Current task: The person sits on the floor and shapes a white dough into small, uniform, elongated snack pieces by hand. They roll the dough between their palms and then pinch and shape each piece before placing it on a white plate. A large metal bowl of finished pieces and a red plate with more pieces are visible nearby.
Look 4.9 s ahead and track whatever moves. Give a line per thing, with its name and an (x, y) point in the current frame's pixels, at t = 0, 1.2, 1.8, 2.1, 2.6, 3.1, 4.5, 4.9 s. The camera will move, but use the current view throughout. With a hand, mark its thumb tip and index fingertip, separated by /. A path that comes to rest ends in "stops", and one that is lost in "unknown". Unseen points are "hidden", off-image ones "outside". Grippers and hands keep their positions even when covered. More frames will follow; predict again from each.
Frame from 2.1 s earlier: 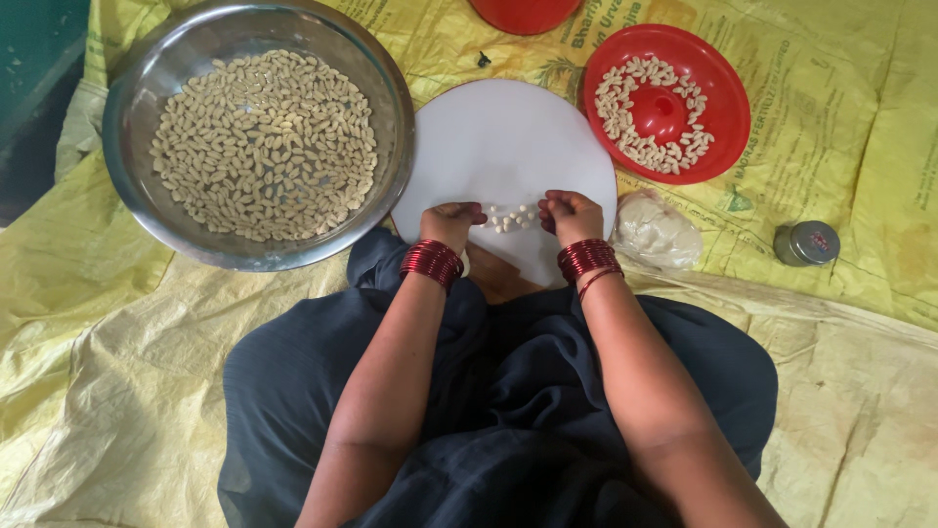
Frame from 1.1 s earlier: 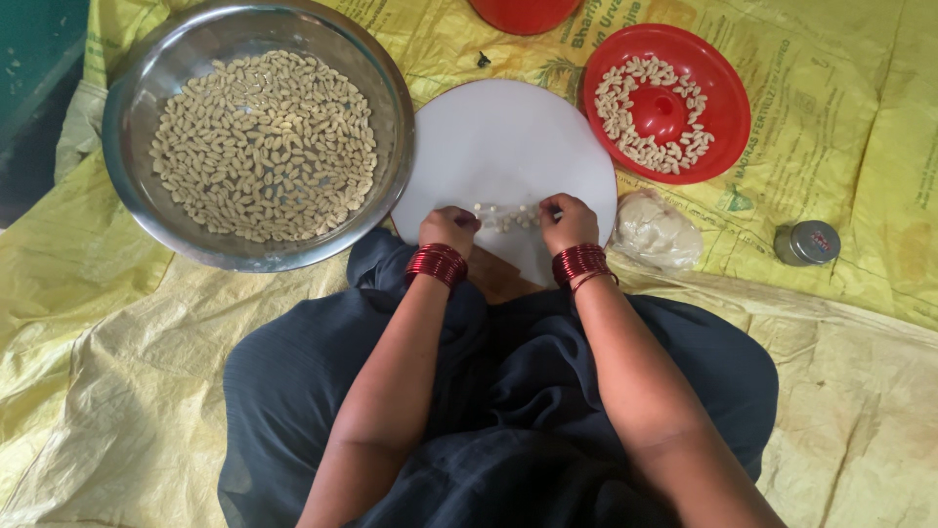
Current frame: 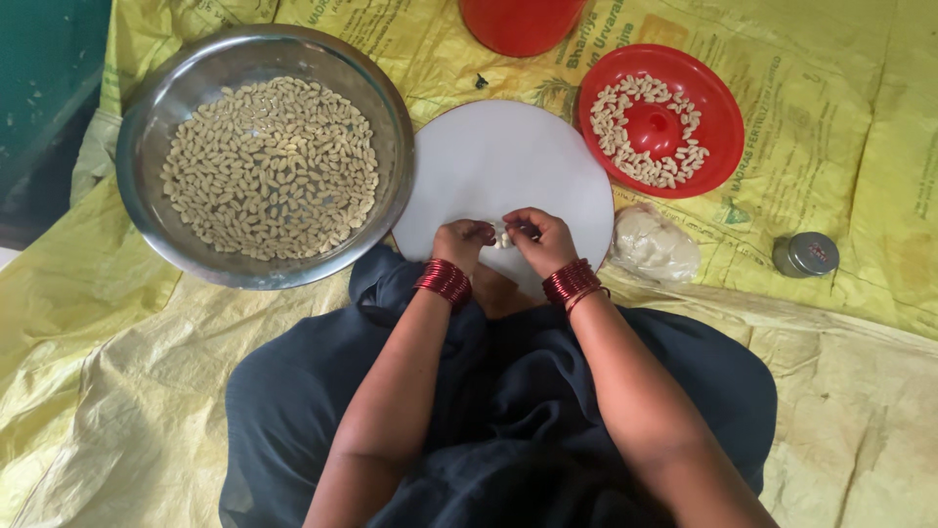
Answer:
white dough strip: hidden hidden (482, 281) (476, 285) (469, 272) (474, 274) (493, 257) (490, 260)
left hand: (489, 229)/(491, 228) (497, 239)/(498, 222) (502, 229)/(508, 233) (502, 232)/(503, 242) (453, 206)/(465, 224) (461, 230)/(475, 226) (497, 230)/(504, 230) (495, 229)/(488, 217)
right hand: (510, 230)/(506, 221) (513, 228)/(506, 222) (512, 227)/(510, 216) (510, 236)/(503, 201) (572, 188)/(571, 183) (510, 250)/(522, 247) (504, 235)/(487, 220) (503, 239)/(496, 228)

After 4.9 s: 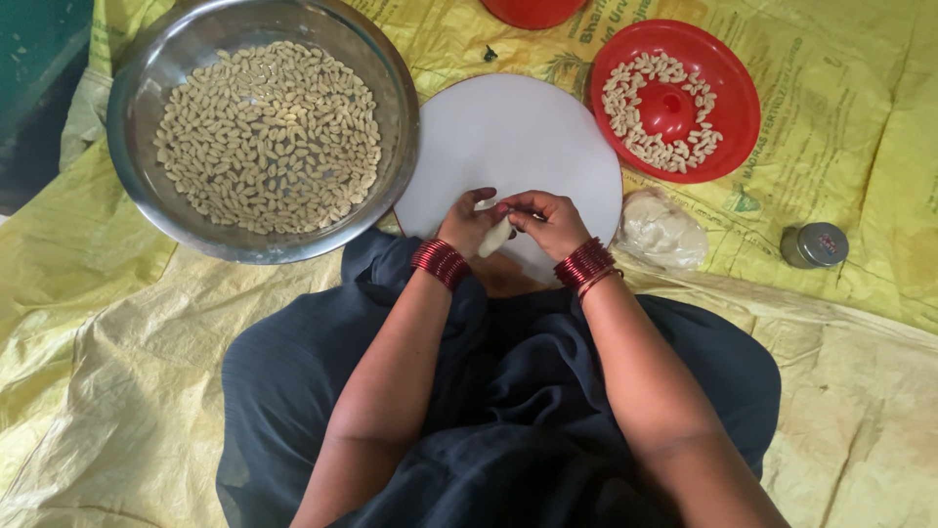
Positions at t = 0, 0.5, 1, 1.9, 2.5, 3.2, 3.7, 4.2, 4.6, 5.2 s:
white dough strip: (495, 238) (497, 241) (475, 234) (481, 243) stops
left hand: (503, 206)/(495, 193) (516, 209)/(516, 226) (486, 181)/(491, 207) (508, 201)/(509, 215) (500, 183)/(505, 215) (506, 190)/(507, 206) (495, 200)/(499, 186) (500, 191)/(500, 200) (504, 202)/(509, 213) (489, 196)/(496, 203)
right hand: (511, 216)/(503, 205) (519, 208)/(520, 207) (533, 199)/(530, 194) (514, 209)/(515, 198) (551, 181)/(534, 187) (538, 192)/(534, 196) (534, 195)/(530, 177) (519, 203)/(526, 196) (510, 211)/(510, 201) (512, 209)/(516, 205)

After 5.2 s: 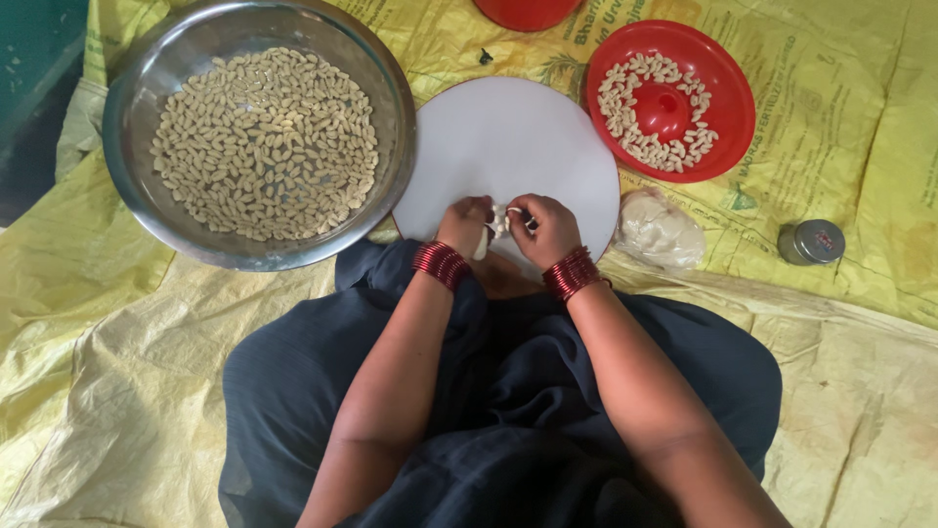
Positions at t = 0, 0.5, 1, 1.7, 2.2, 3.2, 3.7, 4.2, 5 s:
left hand: (485, 198)/(492, 205) (485, 195)/(489, 203) (478, 201)/(490, 202) (495, 213)/(496, 221) (486, 191)/(496, 199) (489, 191)/(514, 235) (493, 197)/(503, 207) (498, 207)/(507, 210) (492, 206)/(498, 209)
right hand: (508, 210)/(512, 206) (563, 174)/(559, 198) (540, 220)/(544, 215) (528, 230)/(536, 221) (510, 217)/(504, 212) (512, 213)/(509, 206) (528, 205)/(521, 199) (509, 214)/(507, 199) (519, 200)/(519, 198)

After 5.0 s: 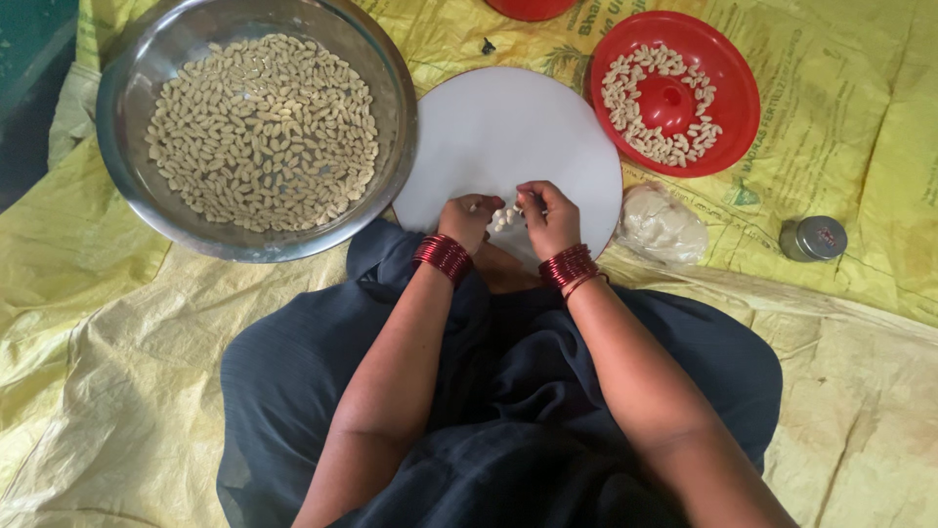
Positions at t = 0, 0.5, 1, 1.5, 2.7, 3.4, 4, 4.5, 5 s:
white dough strip: hidden hidden hidden hidden (463, 235) (472, 249) (474, 252) (479, 250) hidden
left hand: (493, 201)/(499, 204) (508, 205)/(503, 213) (495, 215)/(492, 207) (489, 224)/(487, 209) (431, 181)/(463, 198) (477, 199)/(485, 214) (500, 210)/(493, 223) (490, 202)/(493, 213) (479, 198)/(479, 197)
right hand: (521, 195)/(520, 193) (545, 179)/(543, 179) (550, 214)/(554, 207) (544, 220)/(543, 211) (524, 239)/(504, 241) (515, 226)/(518, 214) (498, 221)/(497, 206) (509, 208)/(508, 205) (568, 180)/(568, 172)

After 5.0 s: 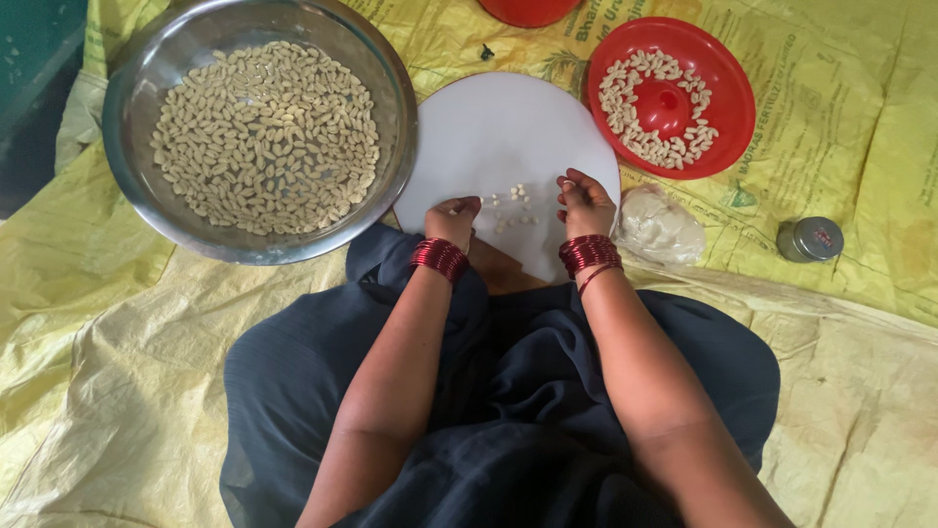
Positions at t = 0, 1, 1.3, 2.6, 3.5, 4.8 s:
left hand: (478, 202)/(478, 201) (495, 192)/(495, 190) (471, 211)/(469, 196) (472, 219)/(470, 218) (472, 226)/(473, 218) (492, 201)/(487, 186)
right hand: (566, 184)/(566, 175) (551, 183)/(546, 177) (545, 187)/(541, 178) (556, 198)/(556, 192) (517, 221)/(516, 208) (502, 211)/(503, 213)

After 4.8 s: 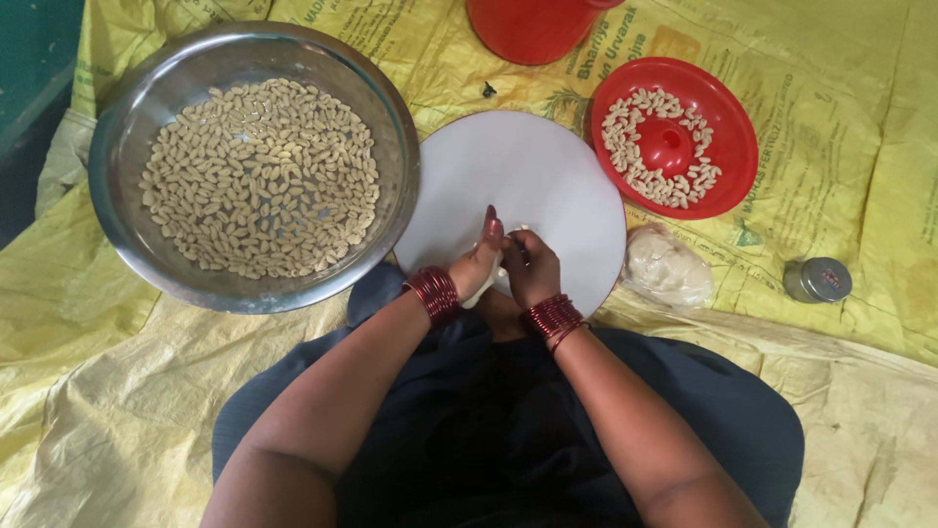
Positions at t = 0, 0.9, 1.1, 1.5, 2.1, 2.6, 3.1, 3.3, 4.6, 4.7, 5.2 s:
white dough strip: (482, 283) (467, 292) hidden hidden hidden hidden (446, 273) (444, 272) (440, 273) (441, 275) hidden
left hand: (494, 230)/(488, 214) (490, 220)/(500, 239) (510, 253)/(509, 246) (487, 235)/(489, 229) (485, 247)/(482, 256) (481, 245)/(483, 255) (465, 235)/(477, 234) (469, 238)/(477, 231) (473, 236)/(481, 234) (472, 241)/(481, 233) (484, 239)/(484, 212)
right hand: (505, 241)/(505, 242) (493, 250)/(492, 245) (533, 228)/(529, 223) (496, 254)/(494, 242) (486, 261)/(483, 241) (495, 248)/(490, 245) (501, 250)/(496, 242) (498, 253)/(499, 246) (537, 230)/(535, 222) (529, 238)/(524, 227) (490, 251)/(488, 241)

